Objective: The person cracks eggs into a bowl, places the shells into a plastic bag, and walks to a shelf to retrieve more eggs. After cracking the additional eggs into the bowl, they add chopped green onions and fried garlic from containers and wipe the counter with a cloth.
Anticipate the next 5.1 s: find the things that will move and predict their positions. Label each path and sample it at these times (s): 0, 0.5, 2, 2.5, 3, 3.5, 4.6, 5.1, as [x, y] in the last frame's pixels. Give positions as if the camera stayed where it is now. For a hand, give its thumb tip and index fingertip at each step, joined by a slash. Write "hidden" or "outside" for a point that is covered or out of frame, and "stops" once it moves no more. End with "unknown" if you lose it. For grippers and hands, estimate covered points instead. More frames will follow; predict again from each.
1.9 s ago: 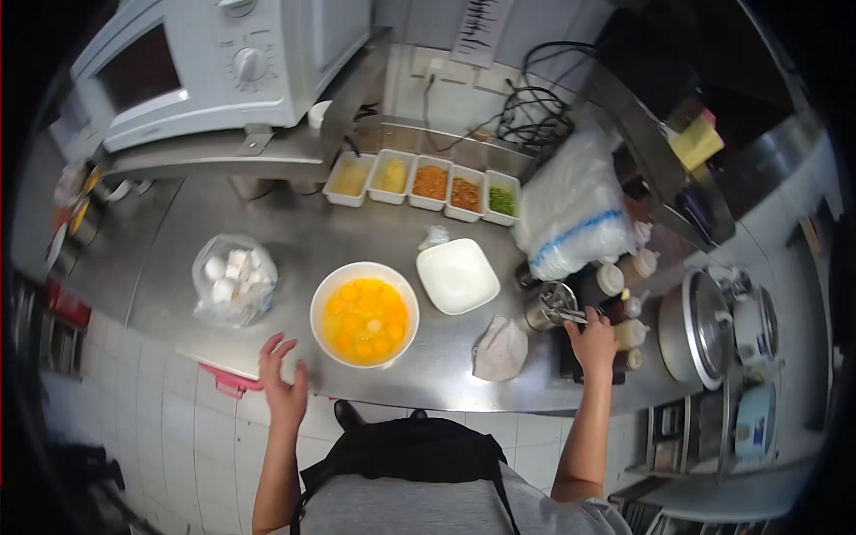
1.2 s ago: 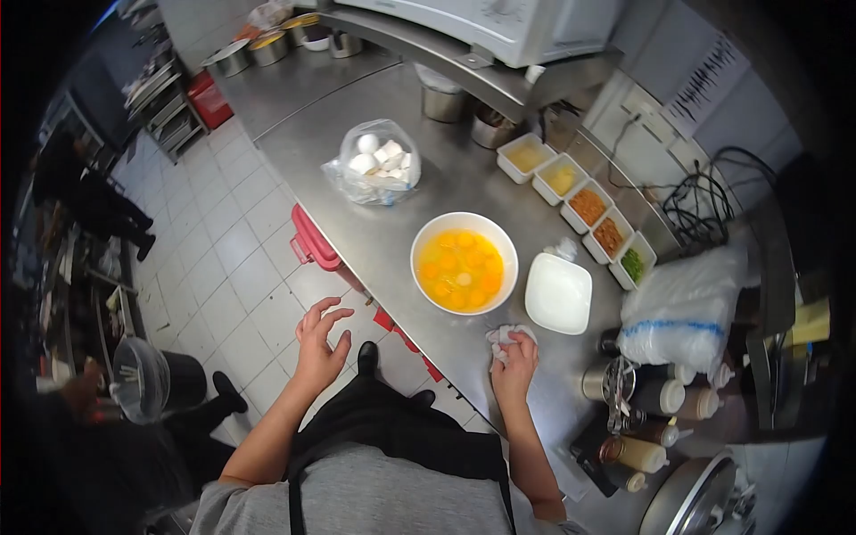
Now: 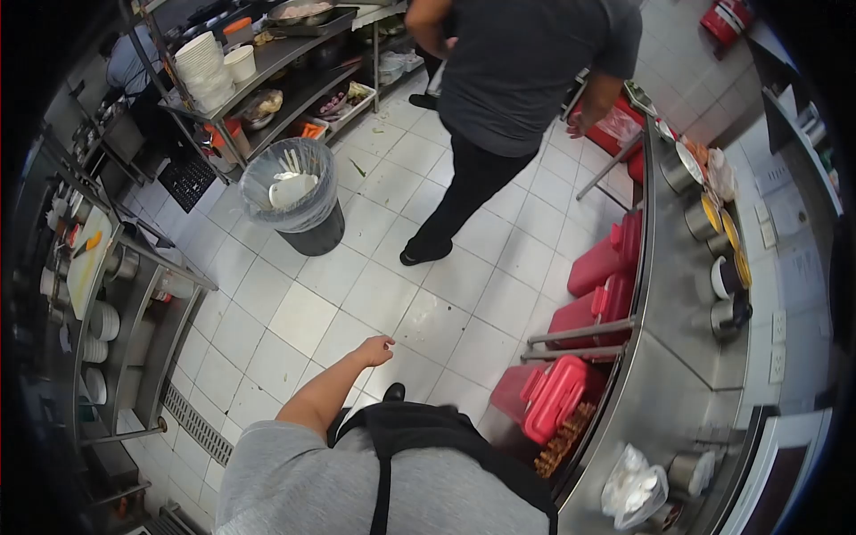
left hand: [389, 355]/[391, 344] [372, 311]/[366, 307] [467, 152]/[459, 158] [495, 48]/[492, 48] [493, 38]/[489, 39] [474, 38]/[469, 40] [417, 53]/[416, 55] [415, 56]/[407, 56]
right hand: [498, 475]/[502, 472] [567, 334]/[566, 335] [586, 101]/[585, 102] [586, 113]/[586, 116] [556, 50]/[555, 52] [540, 61]/[539, 63] [504, 48]/[503, 50] [501, 48]/[500, 50]

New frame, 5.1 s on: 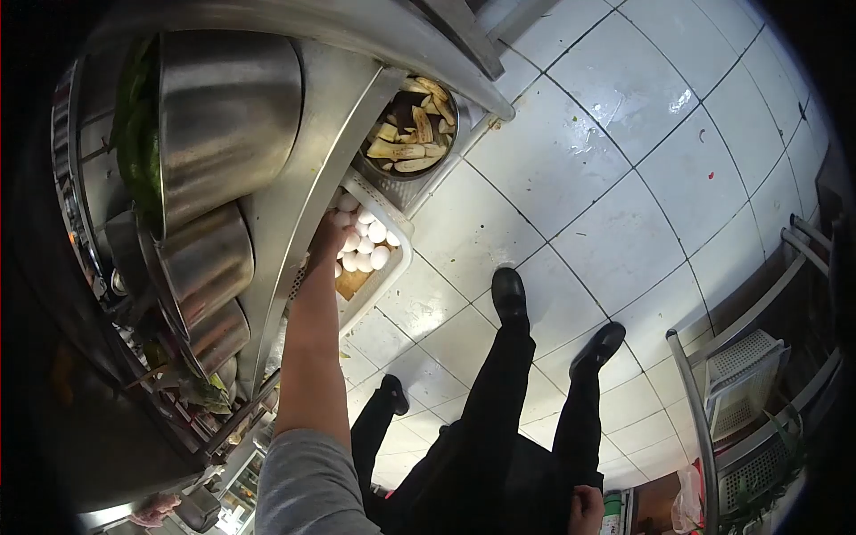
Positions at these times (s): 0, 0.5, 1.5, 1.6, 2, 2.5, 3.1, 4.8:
white egg: hidden hidden hidden hidden [380, 353] outside outside [348, 527]
white egg: hidden hidden hidden hidden [421, 382] outside hidden hidden
left hand: [359, 224]/[341, 208] [320, 188]/[301, 188] [317, 177]/[296, 186] [302, 200]/[288, 207] [377, 373]/[401, 345] outside outside [346, 528]/[350, 525]
right hand: [578, 497]/[579, 488] [576, 497]/[577, 487] [577, 496]/[578, 488] [579, 498]/[578, 489] [606, 505]/[608, 496] [608, 528]/[611, 515] [533, 481]/[535, 472] [287, 478]/[287, 474]

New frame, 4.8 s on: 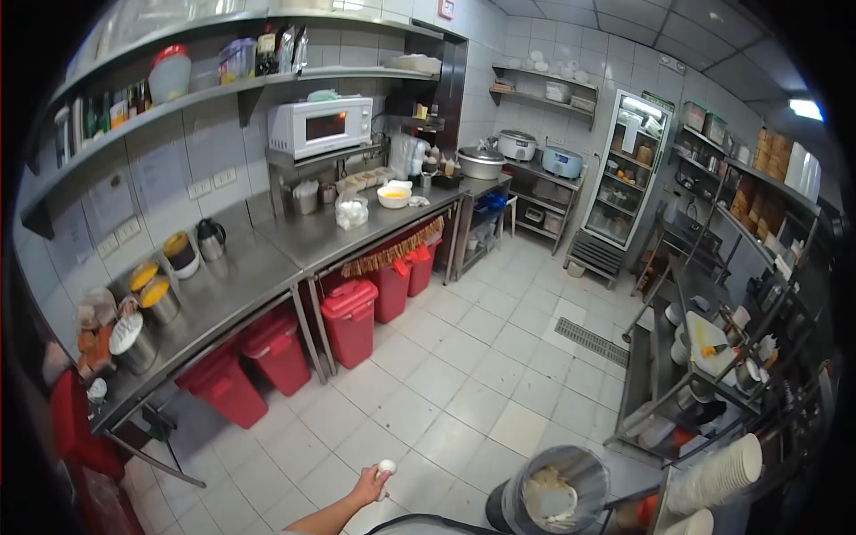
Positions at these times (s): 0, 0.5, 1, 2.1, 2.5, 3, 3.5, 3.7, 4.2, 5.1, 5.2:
white egg: [387, 467] [392, 416] [491, 316] [456, 218] [430, 188] [405, 181] [399, 177] [393, 177] stops
white egg: hidden hidden [482, 301] [405, 211] [390, 208] [387, 201] [384, 176] stops
white egg: hidden hidden hidden [409, 218] [399, 212] [396, 204] hidden hidden hidden hidden hidden
left hand: [387, 471]/[387, 467] [392, 417]/[391, 415] [491, 316]/[492, 308] [401, 209]/[404, 212] [385, 207]/[389, 207] [381, 199]/[383, 200] [388, 176]/[385, 175] stops
right hand: [531, 518]/[533, 515] [453, 375]/[446, 379] [492, 310]/[484, 316] [455, 214]/[453, 215] [429, 184]/[425, 186] [406, 182]/[402, 179] [399, 177]/[395, 176] [394, 176]/[389, 179] stops

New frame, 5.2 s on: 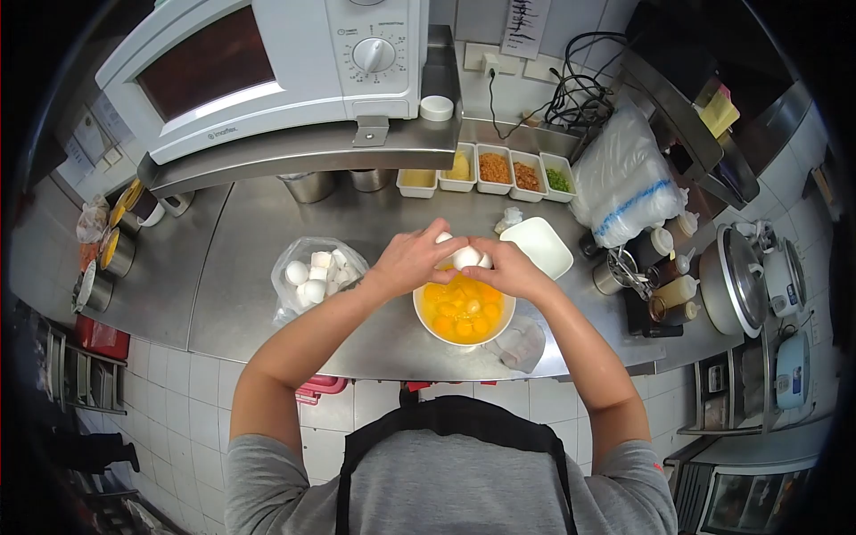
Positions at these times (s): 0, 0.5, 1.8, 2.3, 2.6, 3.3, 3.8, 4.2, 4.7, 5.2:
white egg: [469, 258] [340, 259] hidden hidden hidden hidden hidden hidden hidden hidden
white egg: [444, 239] [379, 343] [528, 286] [527, 277] [500, 275] [501, 269] [475, 275] [470, 271] [382, 259] hidden
white egg: hidden [373, 374] [420, 354] [436, 343] hidden hidden hidden hidden hidden [319, 285]
left hand: [449, 274]/[460, 243] [381, 338]/[383, 326] [422, 313]/[438, 314] [449, 304]/[458, 297] [494, 288]/[510, 245] [482, 286]/[500, 247] [460, 288]/[480, 266] [453, 285]/[472, 263] [373, 278]/[366, 249] [307, 246]/[314, 239]
right hand: [466, 272]/[465, 243] [351, 275]/[335, 246] [525, 290]/[528, 270] [522, 282]/[522, 262] [509, 262]/[500, 256] [509, 257]/[496, 254] [471, 285]/[463, 266] [487, 281]/[470, 246] [394, 276]/[381, 235] [361, 294]/[354, 251]

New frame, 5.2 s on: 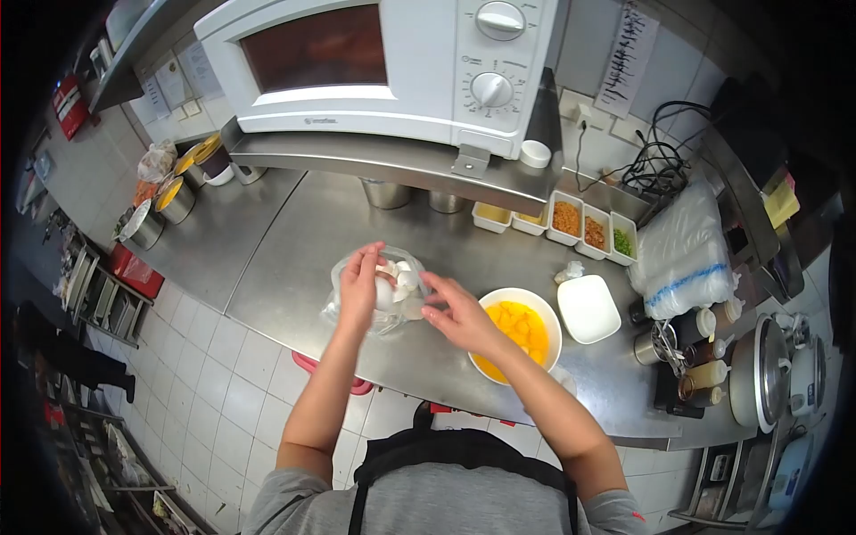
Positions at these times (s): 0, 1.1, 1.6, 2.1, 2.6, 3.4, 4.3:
white egg: [381, 293] [587, 342] [577, 339] [538, 318] [532, 317] stops
left hand: [379, 253]/[386, 247] [404, 283]/[390, 271] [405, 254]/[391, 232] [530, 333]/[554, 306] [529, 329]/[543, 308] [527, 329]/[532, 310] [525, 336]/[539, 312]
right hand: [422, 313]/[425, 270] [582, 342]/[589, 327] [567, 343]/[576, 321] [542, 315]/[531, 305] [532, 329]/[534, 305] stops

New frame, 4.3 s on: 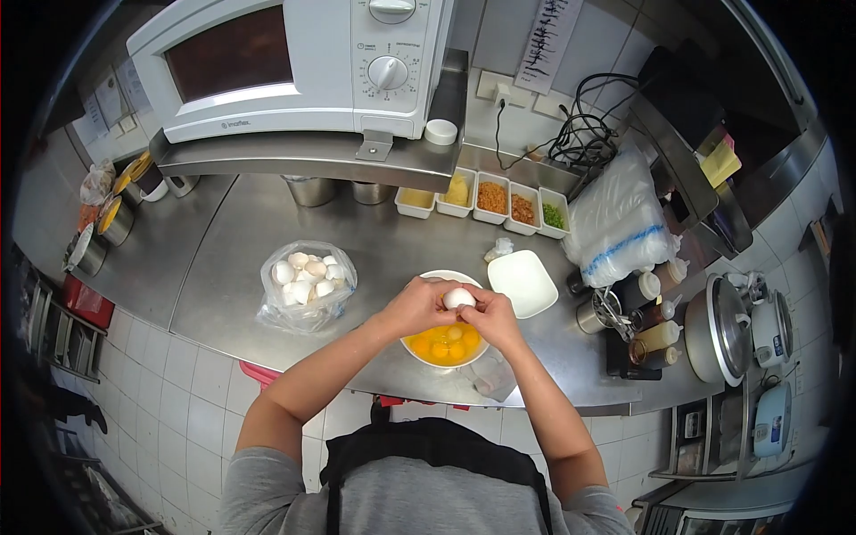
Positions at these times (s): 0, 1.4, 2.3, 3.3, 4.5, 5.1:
white egg: [459, 300] [458, 300] [458, 304] [454, 303] [360, 277] [299, 269]
left hand: [454, 315]/[465, 290] [448, 318]/[460, 291] [445, 320]/[454, 299] [448, 316]/[461, 298] [365, 291]/[348, 269] [287, 280]/[273, 250]
right hand: [460, 309]/[460, 288] [461, 307]/[458, 289] [461, 312]/[456, 293] [457, 309]/[454, 293] [428, 305]/[435, 279] [308, 266]/[312, 251]

